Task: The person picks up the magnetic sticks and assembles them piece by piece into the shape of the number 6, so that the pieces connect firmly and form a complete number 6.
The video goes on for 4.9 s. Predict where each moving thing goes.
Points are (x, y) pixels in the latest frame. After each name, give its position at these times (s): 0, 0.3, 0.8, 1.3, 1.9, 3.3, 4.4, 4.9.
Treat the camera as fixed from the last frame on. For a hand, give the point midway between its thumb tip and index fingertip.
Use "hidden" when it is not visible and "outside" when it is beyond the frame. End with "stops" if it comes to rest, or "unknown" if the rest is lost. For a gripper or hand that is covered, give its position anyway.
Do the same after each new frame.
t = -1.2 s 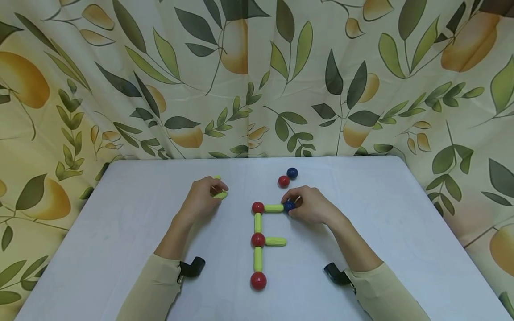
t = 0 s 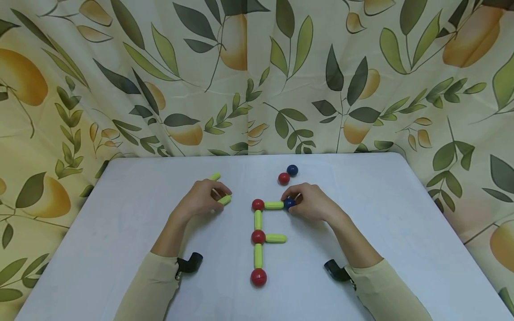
lime green magnetic stick: (224, 200) (230, 205) (249, 219) (265, 235) (280, 258) (278, 275) stops
left hand: (236, 201) (242, 206) (261, 221) (277, 238) (292, 259) (292, 277) (292, 275) (285, 241)

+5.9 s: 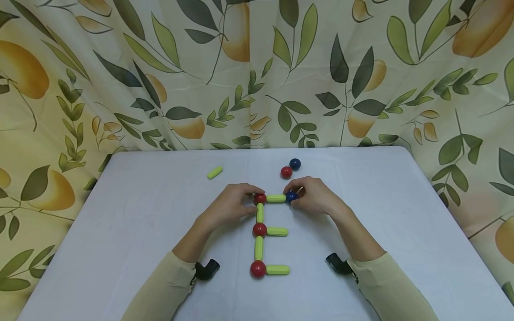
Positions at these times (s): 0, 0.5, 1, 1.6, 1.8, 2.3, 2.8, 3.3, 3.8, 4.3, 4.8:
red magnetic ball: (286, 172) (286, 172) (286, 172) (286, 172) (286, 173) (287, 177) (290, 175) (295, 187) (299, 208) (298, 227) (295, 230)
right hand: (296, 199) (297, 199) (297, 199) (302, 179) (296, 174) (295, 176) (297, 174) (302, 187) (306, 209) (304, 227) (301, 232)

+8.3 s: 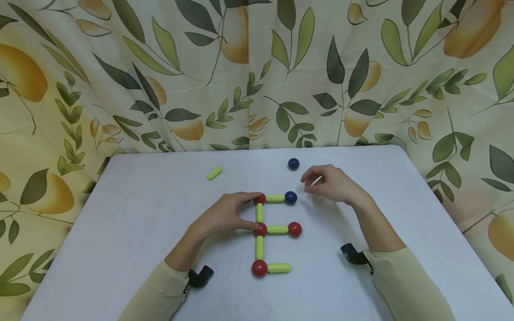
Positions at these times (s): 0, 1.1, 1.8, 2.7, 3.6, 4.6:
blue magnetic ball: (293, 164) (293, 163) (294, 165) (295, 165) (300, 178) (308, 229)
right hand: (312, 186) (299, 163) (300, 165) (302, 167) (306, 178) (313, 232)

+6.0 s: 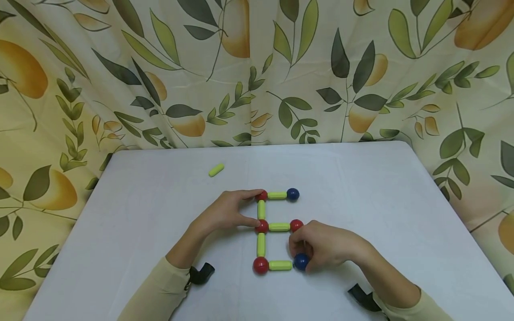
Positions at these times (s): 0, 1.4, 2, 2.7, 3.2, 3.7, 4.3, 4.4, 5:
left hand: (271, 208) (271, 208) (271, 208) (271, 208) (272, 208) (272, 208) (265, 202) (259, 196) (227, 166)
right hand: (309, 264) (305, 269) (306, 270) (310, 225) (303, 189) (302, 193) stops

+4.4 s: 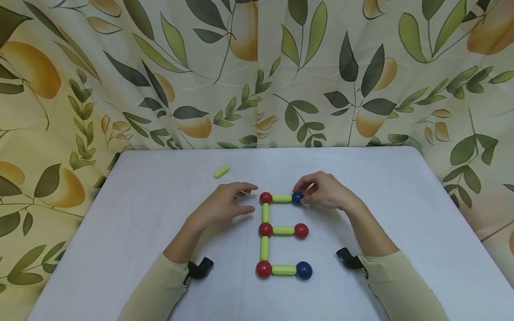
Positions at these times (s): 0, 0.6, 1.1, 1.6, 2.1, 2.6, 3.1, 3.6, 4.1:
lime green magnetic stick: (221, 171) (221, 171) (225, 171) (233, 177) (254, 198) (278, 223) (299, 249) (303, 250) (305, 251)
left hand: (264, 199) (233, 167) (235, 172) (243, 178) (266, 196) (289, 220) (310, 246) stops

